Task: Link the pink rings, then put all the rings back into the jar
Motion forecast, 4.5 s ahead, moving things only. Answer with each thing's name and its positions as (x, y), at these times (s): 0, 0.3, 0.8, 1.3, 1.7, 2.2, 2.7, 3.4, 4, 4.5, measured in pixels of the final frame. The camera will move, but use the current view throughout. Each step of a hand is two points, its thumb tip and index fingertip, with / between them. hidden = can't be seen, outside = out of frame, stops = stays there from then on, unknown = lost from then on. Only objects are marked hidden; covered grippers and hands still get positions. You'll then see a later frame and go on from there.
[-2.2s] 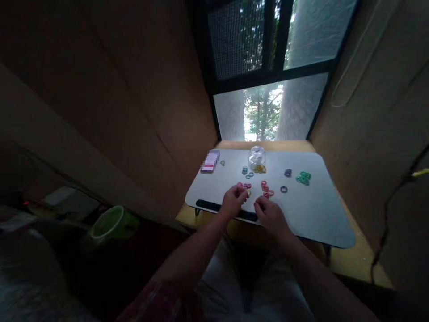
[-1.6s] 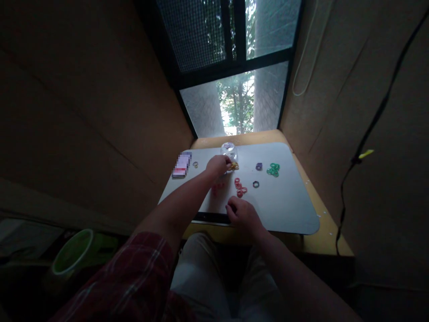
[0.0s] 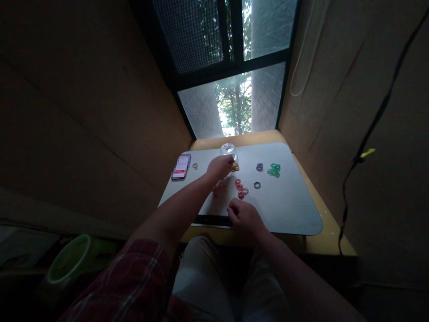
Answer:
lavender ring: (195, 166) (195, 166) (195, 166) (200, 169) (196, 186) stops
small pale pink ring: hidden hidden hidden hidden (197, 172) (227, 202) stops
left hand: (231, 165)/(232, 165) (232, 165)/(235, 163) (190, 164)/(194, 162) (198, 170)/(200, 169) (197, 172)/(197, 171) (226, 202)/(227, 203) (227, 204)/(227, 206) (226, 207)/(228, 206) (229, 207)/(229, 206) (225, 205)/(229, 206)

